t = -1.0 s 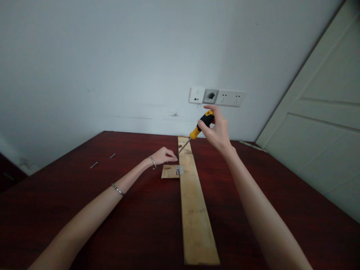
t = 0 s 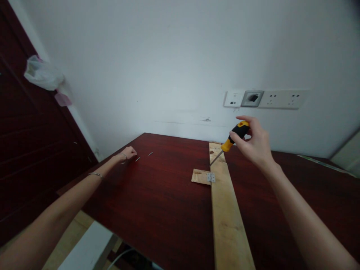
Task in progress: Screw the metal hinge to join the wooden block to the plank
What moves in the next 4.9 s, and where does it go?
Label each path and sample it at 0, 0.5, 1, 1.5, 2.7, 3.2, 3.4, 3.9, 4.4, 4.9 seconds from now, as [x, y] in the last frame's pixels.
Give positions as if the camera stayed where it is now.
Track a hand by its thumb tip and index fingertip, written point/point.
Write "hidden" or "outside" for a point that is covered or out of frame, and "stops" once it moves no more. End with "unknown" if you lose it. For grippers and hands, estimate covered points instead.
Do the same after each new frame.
yellow and black screwdriver: [227, 145] [227, 145] [231, 146] [227, 149] [223, 152] [219, 155] [219, 155] [218, 156] stops
right hand: [232, 134]/[236, 119] [232, 135]/[235, 118] [237, 135]/[240, 119] [229, 140]/[235, 123] [222, 144]/[225, 128] [218, 147]/[220, 131] [217, 148]/[219, 131] [216, 148]/[218, 133] [213, 150]/[217, 134] [213, 152]/[214, 135]

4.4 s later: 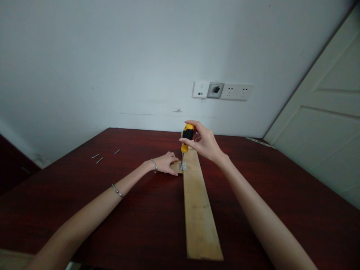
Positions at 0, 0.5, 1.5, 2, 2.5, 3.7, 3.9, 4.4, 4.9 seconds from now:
yellow and black screwdriver: [185, 146] [184, 148] [185, 148] [186, 149] [184, 144] [187, 141] [191, 138] [192, 137] [207, 129]
silver screw: hidden hidden hidden hidden hidden [181, 165] [181, 165] [181, 162] [160, 149]
left hand: [177, 176]/[179, 162] [177, 176]/[179, 163] [178, 177]/[179, 164] [178, 177]/[180, 164] [177, 177]/[181, 163] [177, 178]/[179, 163] [179, 175]/[182, 160] [182, 166]/[181, 166] [158, 153]/[159, 155]
right hand: [181, 141]/[184, 123] [181, 142]/[181, 125] [182, 140]/[180, 128] [183, 141]/[179, 124] [181, 143]/[179, 128] [190, 136]/[186, 116] [196, 131]/[194, 111] [198, 129]/[197, 109] [211, 119]/[219, 101]

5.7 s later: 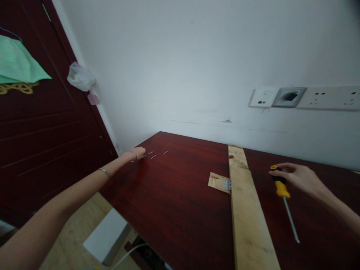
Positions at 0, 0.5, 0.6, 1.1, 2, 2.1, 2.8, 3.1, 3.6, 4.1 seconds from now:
yellow and black screwdriver: [282, 191] [284, 197] [284, 196] [275, 191] [260, 189] [238, 182] [169, 173] stops
metal hinge: [226, 184] [226, 184] [226, 184] [226, 184] [217, 173] [202, 162] [132, 158] [133, 159] [136, 157] hidden
left hand: [146, 158]/[142, 158] [146, 159]/[144, 159] [146, 157]/[144, 157] [203, 177]/[207, 165] [219, 181]/[225, 165] [204, 169]/[209, 154] [139, 157]/[142, 147] [141, 158]/[143, 148] [140, 158]/[145, 149] [172, 152]/[175, 146]
right hand: [274, 169]/[277, 170] [273, 176]/[276, 178] [273, 175]/[275, 176] [263, 169]/[264, 168] [248, 166]/[247, 164] [227, 162]/[228, 160] [164, 162]/[165, 161] [164, 161]/[165, 161] [165, 160]/[167, 160] [182, 158]/[185, 154]

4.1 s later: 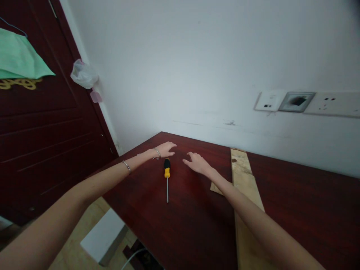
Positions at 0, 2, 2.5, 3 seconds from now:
long wooden plank: [247, 191] [213, 177] [185, 160] [179, 158]
small wooden block: [216, 188] hidden [153, 144] [154, 144]
right hand: [184, 161]/[187, 156] [204, 175]/[206, 159] [178, 159]/[182, 147] [170, 156]/[177, 145]

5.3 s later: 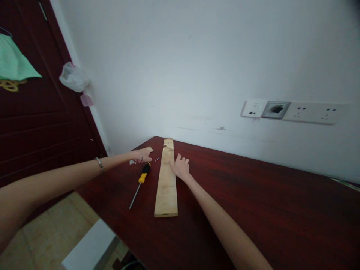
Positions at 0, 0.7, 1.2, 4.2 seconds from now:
long wooden plank: [167, 175] [168, 175] [168, 175] [240, 208]
right hand: [171, 161]/[180, 155] [236, 177]/[234, 172] [237, 180]/[235, 175] [240, 243]/[254, 237]

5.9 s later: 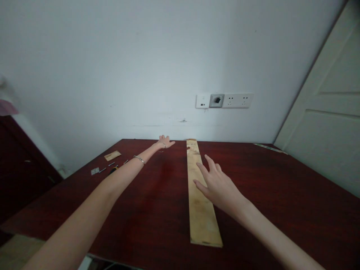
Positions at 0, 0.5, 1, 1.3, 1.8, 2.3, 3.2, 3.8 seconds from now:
small wooden block: [112, 155] [112, 155] [111, 154] [112, 153] [123, 145] [171, 144] [180, 163] [179, 165]
left hand: [169, 143]/[163, 138] [109, 155]/[107, 153] [111, 160]/[110, 156] [112, 161]/[111, 159] [124, 152]/[124, 150] [171, 154]/[174, 146] [176, 174]/[180, 162] [176, 176]/[178, 165]
right hand: [196, 180]/[197, 165] [164, 167]/[159, 162] [157, 166]/[152, 164] [162, 164]/[157, 163] [171, 157]/[167, 152] [179, 157]/[181, 138] [184, 176]/[184, 161] [190, 179]/[188, 159]

